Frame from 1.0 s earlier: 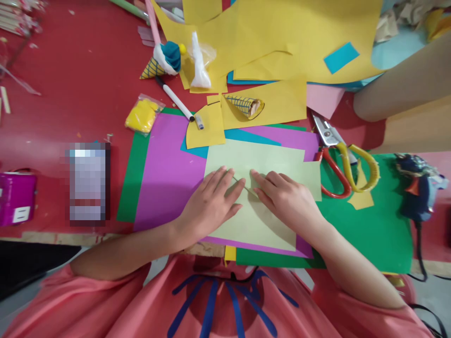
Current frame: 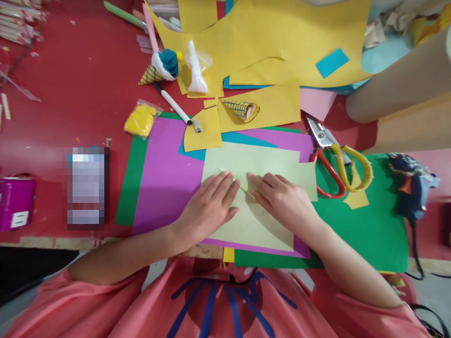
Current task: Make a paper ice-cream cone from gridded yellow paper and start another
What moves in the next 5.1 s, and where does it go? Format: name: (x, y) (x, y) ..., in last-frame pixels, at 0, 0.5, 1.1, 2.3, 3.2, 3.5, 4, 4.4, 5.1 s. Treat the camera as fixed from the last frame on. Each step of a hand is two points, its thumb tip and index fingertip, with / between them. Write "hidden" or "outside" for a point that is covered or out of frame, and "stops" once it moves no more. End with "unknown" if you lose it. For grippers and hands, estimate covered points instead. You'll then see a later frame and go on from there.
pale green paper strip with rolled end: (268, 179) (269, 180) (268, 179) (270, 179) (271, 180) (270, 180) (270, 181) (263, 183) (262, 188)
left hand: (236, 205)/(239, 183) (236, 205)/(242, 188) (236, 206)/(243, 189) (232, 195)/(235, 183) (227, 192)/(228, 179) (234, 199)/(236, 186) (243, 209)/(245, 195) (226, 188)/(227, 179) (238, 202)/(246, 192)
right hand: (254, 190)/(250, 175) (254, 191)/(250, 174) (254, 193)/(250, 175) (253, 204)/(245, 194) (260, 212)/(252, 204) (260, 212)/(253, 206) (262, 211)/(256, 210) (270, 184)/(265, 169) (273, 180)/(269, 171)

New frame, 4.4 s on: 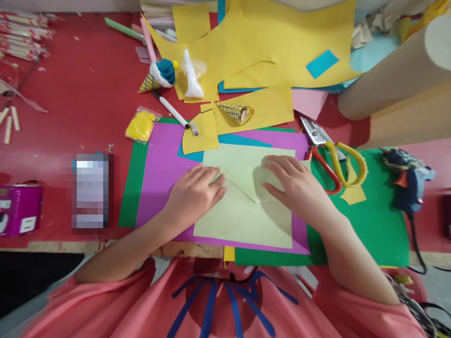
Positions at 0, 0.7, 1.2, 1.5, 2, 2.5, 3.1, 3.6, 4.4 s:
pale green paper strip with rolled end: (259, 181) (259, 187) (239, 183) (237, 198) (237, 197) (237, 196) (239, 210) stops
left hand: (224, 187)/(225, 179) (236, 201)/(243, 190) (224, 176)/(227, 171) (229, 188)/(236, 182) (231, 191)/(234, 177) (229, 190)/(230, 178) (234, 195)/(235, 187) (233, 197)/(234, 187) (230, 188)/(230, 186)
right hand: (267, 182)/(262, 168) (269, 178)/(265, 170) (257, 184)/(257, 158) (248, 193)/(242, 181) (250, 190)/(247, 175) (250, 190)/(247, 178) (243, 206)/(241, 181) (246, 203)/(240, 190) (247, 196)/(248, 188)

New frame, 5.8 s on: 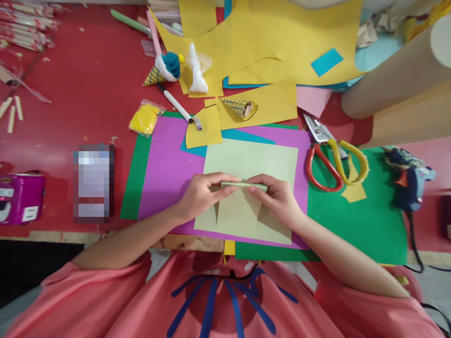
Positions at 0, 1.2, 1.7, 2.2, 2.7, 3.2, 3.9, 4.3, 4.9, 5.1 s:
left hand: (237, 189)/(240, 181) (238, 186)/(238, 186) (238, 191)/(238, 184) (236, 188)/(235, 190) (235, 186)/(235, 186) (230, 180)/(233, 186) (235, 186)/(235, 190) (230, 179)/(229, 184) (227, 174)/(221, 184) (224, 172)/(220, 182)
right hand: (247, 187)/(242, 186) (246, 188)/(241, 188) (246, 187)/(242, 191) (250, 186)/(246, 189) (249, 185)/(246, 187) (251, 184)/(247, 187) (246, 187)/(244, 190) (256, 178)/(256, 182) (264, 170)/(265, 177) (264, 170)/(265, 176)

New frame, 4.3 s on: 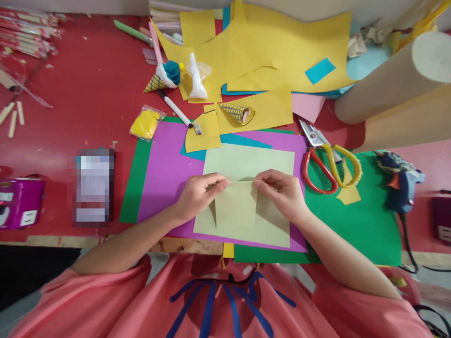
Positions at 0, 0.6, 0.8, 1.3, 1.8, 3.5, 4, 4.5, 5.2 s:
pale green paper strip with rolled end: (236, 207) (242, 203) (239, 204) (241, 193) (241, 193) (232, 181) (232, 179) (233, 179) (236, 178)
scissors with red and yellow handles: (325, 152) (325, 152) (325, 152) (325, 152) (325, 152) (325, 154) (345, 204) (311, 203) (302, 203)
left hand: (229, 182)/(228, 188) (226, 178)/(220, 187) (222, 175)/(218, 185) (220, 175)/(223, 170) (225, 177)/(229, 171) (224, 178)/(229, 170) (223, 178)/(226, 164) (222, 183)/(228, 168) (226, 186)/(230, 171)
right hand: (254, 182)/(254, 185) (261, 174)/(263, 181) (262, 174)/(263, 180) (258, 183)/(254, 158) (255, 185)/(248, 170) (317, 166)/(324, 141) (326, 206)/(336, 192) (300, 213)/(300, 196) (290, 211)/(289, 195)

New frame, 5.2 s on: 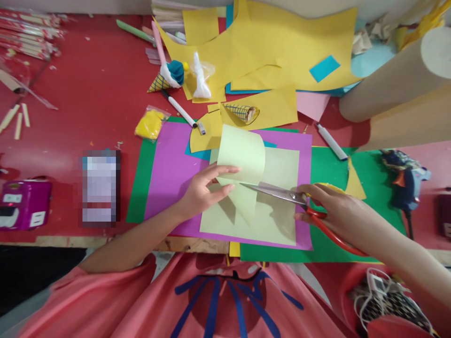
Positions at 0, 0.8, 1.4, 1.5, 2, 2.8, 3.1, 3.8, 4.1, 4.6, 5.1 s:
scissors with red and yellow handles: (307, 202) (308, 202) (309, 202) (310, 202) (309, 202) (308, 202) (306, 201) (298, 200) (297, 200) (290, 200) (294, 199)
right hand: (296, 209)/(294, 194) (297, 211)/(296, 197) (298, 211)/(297, 197) (299, 211)/(296, 196) (298, 210)/(297, 196) (301, 209)/(297, 195) (297, 208)/(296, 191) (295, 207)/(291, 192) (293, 208)/(292, 191) (286, 209)/(287, 194) (288, 208)/(288, 191)

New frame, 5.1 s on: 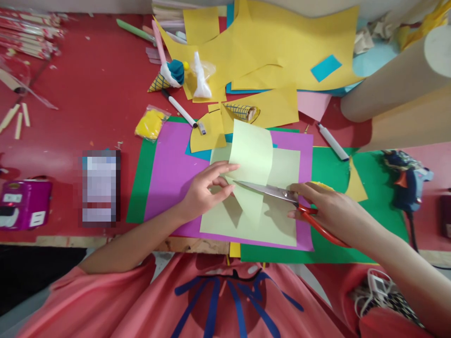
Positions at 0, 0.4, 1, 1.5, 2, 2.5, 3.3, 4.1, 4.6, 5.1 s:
pale green paper strip with rolled end: (251, 177) (251, 178) (250, 177) (250, 177) (242, 182) (234, 186) (240, 191) (244, 183) stops
scissors with red and yellow handles: (295, 200) (290, 198) (287, 198) (280, 198) (294, 192) (314, 175) stops
left hand: (233, 187)/(239, 166) (232, 187)/(240, 167) (231, 187)/(239, 166) (231, 187)/(239, 165) (226, 178)/(230, 157) (219, 175)/(225, 145) (229, 180)/(237, 167) (207, 150)/(207, 130) (204, 146)/(202, 127) (201, 147)/(208, 134)
right hand: (289, 209)/(289, 192) (282, 207)/(283, 191) (281, 207)/(284, 191) (274, 208)/(276, 192) (291, 197)/(290, 184) (314, 188)/(313, 168) (247, 186)/(245, 175) (246, 184)/(238, 165) stops

